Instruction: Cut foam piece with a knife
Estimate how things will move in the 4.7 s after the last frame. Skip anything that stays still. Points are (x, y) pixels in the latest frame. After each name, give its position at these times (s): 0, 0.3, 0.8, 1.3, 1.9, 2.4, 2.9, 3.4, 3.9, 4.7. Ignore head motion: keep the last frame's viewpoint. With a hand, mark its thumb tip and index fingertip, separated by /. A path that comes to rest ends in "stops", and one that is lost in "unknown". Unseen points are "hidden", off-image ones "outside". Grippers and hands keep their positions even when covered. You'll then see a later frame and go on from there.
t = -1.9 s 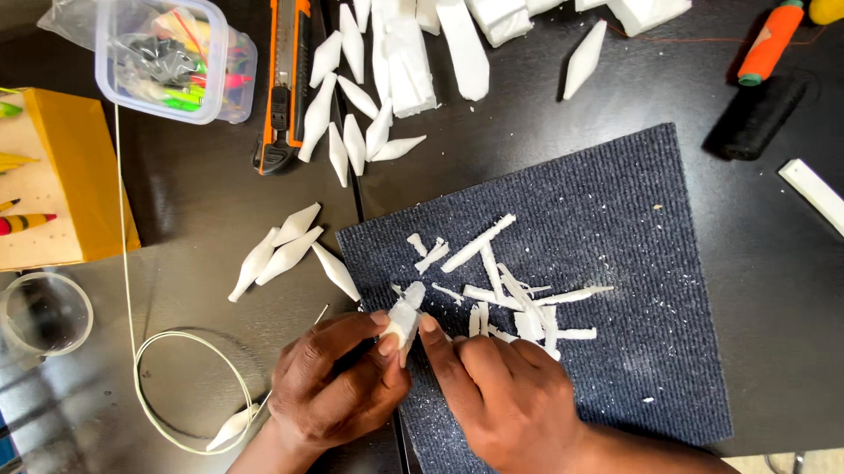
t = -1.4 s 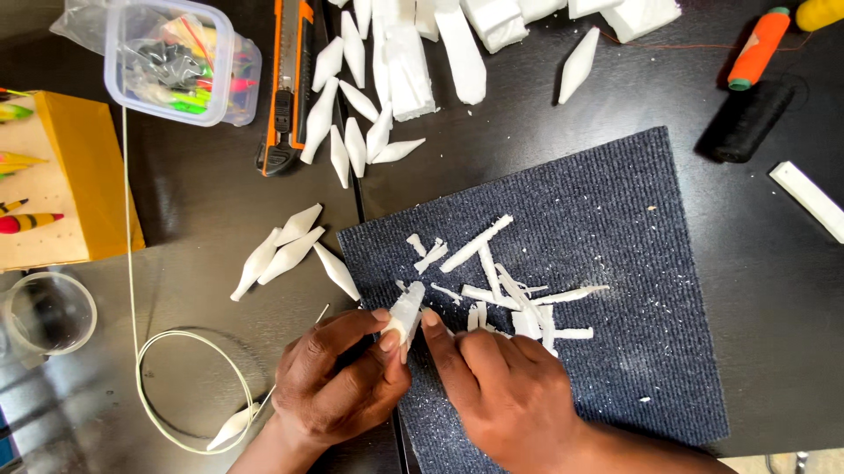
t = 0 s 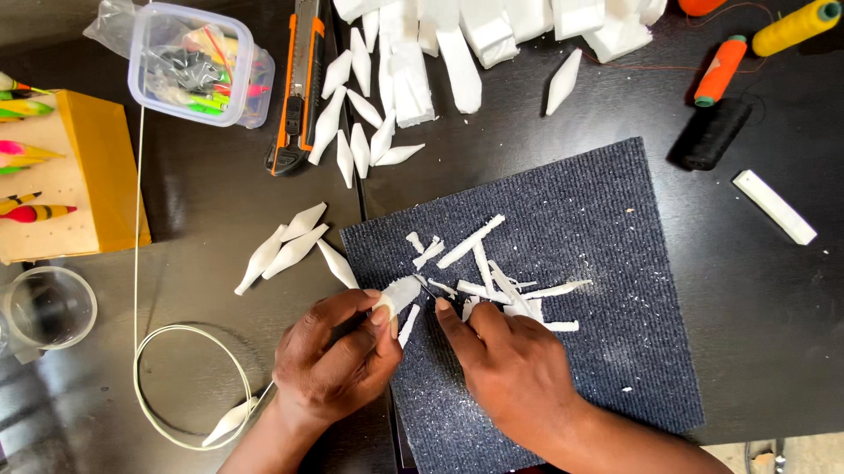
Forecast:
white foam piece: (397, 296) (397, 301) (389, 342) (392, 426) (410, 437) (393, 453) (388, 458) (377, 446) (394, 399) (406, 423)
loose silver knife blade: (431, 295) (450, 295) (509, 330) (538, 342) (468, 386) (494, 360) (518, 262) (539, 233) (558, 207) (558, 207)
orange and black utility knife: (299, 84) (299, 84) (299, 84) (299, 84) (299, 84) (299, 84) (299, 84) (299, 84) (292, 88) (521, 351)
left hand: (382, 317)/(380, 320) (381, 321)/(386, 313) (375, 363)/(387, 335) (412, 451)/(380, 420) (414, 447)/(399, 430) (399, 469)/(387, 447) (398, 467)/(378, 459) (389, 470)/(373, 459) (398, 436)/(403, 439) (413, 445)/(399, 443)
right hand: (478, 330)/(441, 303) (488, 331)/(478, 290) (547, 384)/(547, 369) (555, 426)/(556, 370) (474, 463)/(476, 424) (499, 425)/(499, 427) (534, 333)/(536, 303) (447, 204)/(461, 194) (276, 124)/(304, 148) (518, 443)/(500, 355)

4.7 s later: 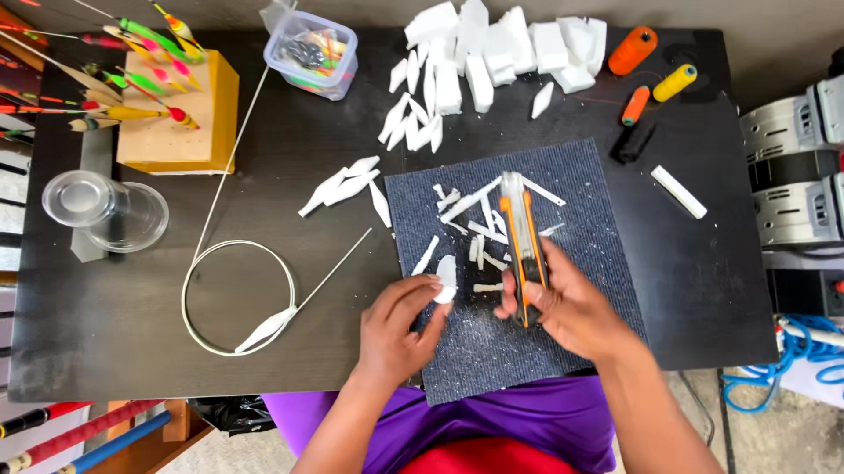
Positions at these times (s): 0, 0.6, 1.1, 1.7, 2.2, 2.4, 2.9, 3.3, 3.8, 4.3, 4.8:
white foam piece: (446, 279) (457, 293) (463, 284) (464, 265) (462, 266) (461, 266) (461, 267) (459, 268) stops
orange and black utility knife: (524, 248) (529, 337) (523, 355) (499, 344) (494, 349) (492, 339) (494, 340) (498, 330) stops
left hand: (447, 303)/(442, 289) (450, 303)/(452, 291) (460, 302)/(455, 293) (460, 288)/(460, 278) (459, 293)/(458, 285) (459, 295)/(454, 287) (460, 295)/(456, 289) (457, 293)/(453, 287) (454, 294)/(449, 290) stops
right hand: (526, 288)/(511, 242) (548, 359)/(532, 352) (530, 381)/(523, 324) (516, 382)/(504, 336) (512, 388)/(503, 343) (511, 375)/(499, 334) (513, 377)/(503, 332) (519, 363)/(504, 323) (522, 361)/(506, 321) (515, 360)/(497, 318) (515, 357)/(501, 314)

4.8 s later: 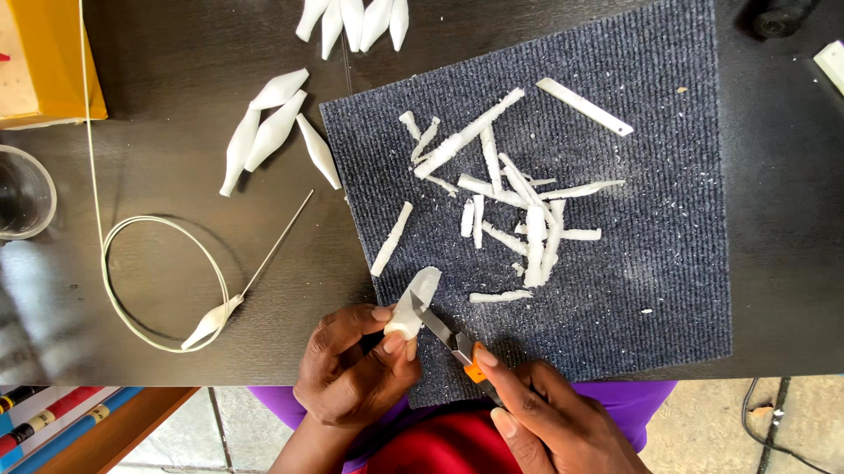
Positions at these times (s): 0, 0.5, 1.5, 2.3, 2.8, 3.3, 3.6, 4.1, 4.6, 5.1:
orange and black utility knife: (477, 370) (475, 353) (470, 329) (483, 378) (480, 382) (475, 386) (469, 373) (462, 359) (457, 340) (456, 327)
right hand: (499, 415)/(483, 357) (500, 402)/(480, 338) (492, 383)/(478, 310) (513, 420)/(494, 368) (521, 415)/(493, 369) (510, 418)/(491, 379) (515, 412)/(481, 359) (490, 401)/(474, 352) (481, 387)/(463, 331) (478, 380)/(459, 316)

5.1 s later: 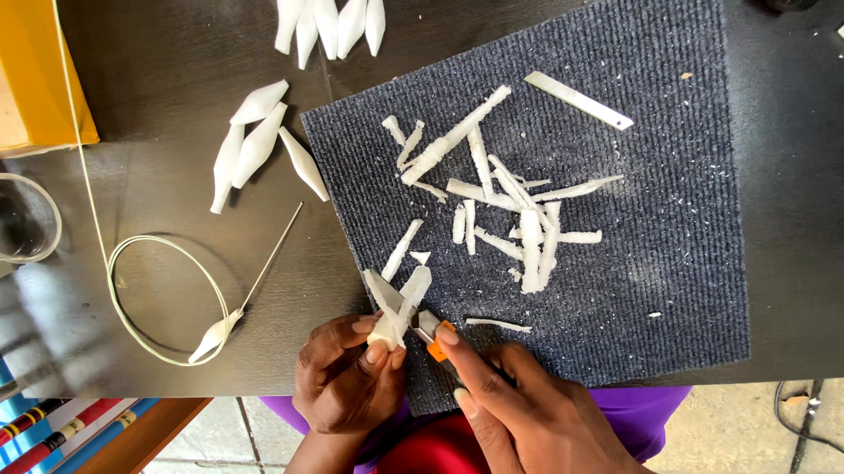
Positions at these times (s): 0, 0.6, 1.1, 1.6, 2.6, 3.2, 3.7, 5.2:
white foam piece: (401, 307) (397, 309) (392, 314) (385, 319) (383, 314) (389, 306) (390, 302) (393, 299)
orange and black utility knife: (443, 344) (450, 339) (462, 343) (466, 341) (498, 355) (462, 397) (458, 394) (466, 398)
left hand: (392, 348)/(380, 352) (394, 348)/(377, 350) (390, 351)/(373, 353) (386, 356)/(367, 357) (384, 356)/(361, 347) (390, 345)/(369, 333) stops
right hand: (468, 399)/(445, 334) (478, 392)/(452, 330) (487, 397)/(466, 323) (490, 393)/(472, 319) (529, 406)/(507, 328) (495, 447)/(472, 382) (490, 442)/(464, 384) (519, 427)/(473, 387)

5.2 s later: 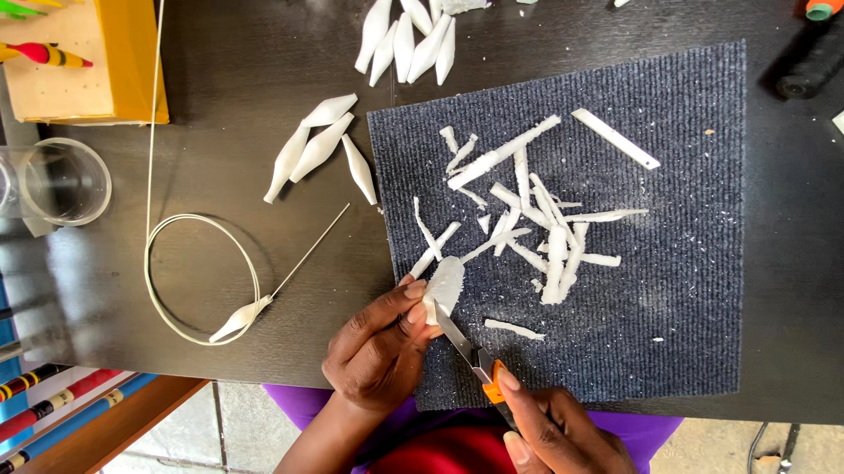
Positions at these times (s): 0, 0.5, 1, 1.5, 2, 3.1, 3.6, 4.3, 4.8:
orange and black utility knife: (496, 386) (489, 370) (492, 365) (495, 366) (500, 358) (497, 347) (495, 345) (506, 347) (503, 351)
left hand: (434, 325)/(419, 313) (443, 324)/(422, 315) (442, 326)/(421, 322) (442, 331)/(423, 324) (442, 329)/(423, 323) (437, 332)/(415, 329) (434, 332)/(413, 328) (436, 329)/(409, 325) (440, 315)/(419, 316)
right hand: (540, 416)/(508, 375) (518, 413)/(501, 356) (518, 411)/(507, 352) (522, 415)/(509, 353) (524, 406)/(510, 345) (520, 396)/(501, 331) (517, 395)/(501, 326) (525, 401)/(510, 332) (523, 403)/(514, 334)

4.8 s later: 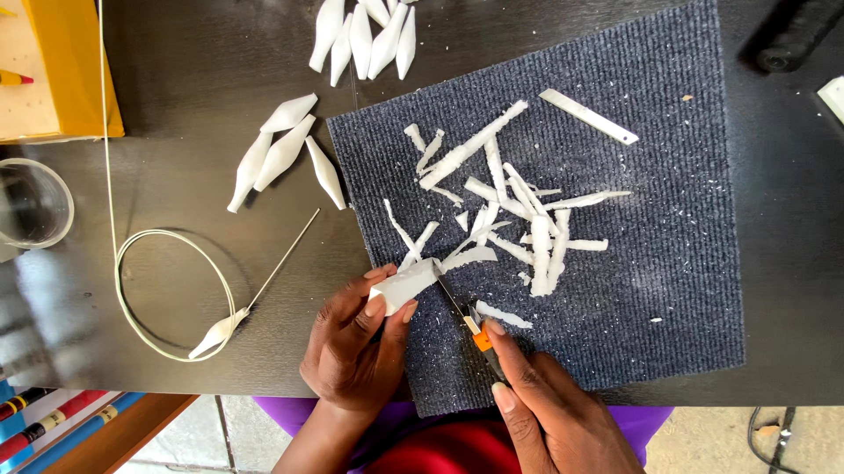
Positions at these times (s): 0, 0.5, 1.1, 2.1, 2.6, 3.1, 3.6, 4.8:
white foam piece: (404, 286) (403, 287) (411, 288) (425, 284) (427, 284) (424, 286) stops
orange and black utility knife: (483, 340) (468, 320) (494, 334) (481, 376) (481, 380) (471, 378) (461, 364) (459, 340)
left hand: (408, 305)/(378, 305) (401, 305)/(376, 308) (407, 309)/(380, 311) (423, 319)/(405, 309) (426, 321)/(408, 311) (419, 324)/(406, 318) stops
right hand: (506, 392)/(494, 322) (484, 376)/(475, 305) (511, 388)/(500, 316) (508, 418)/(491, 370) (510, 422)/(494, 375) (503, 421)/(480, 371) (486, 412)/(472, 352) (481, 393)/(467, 327)

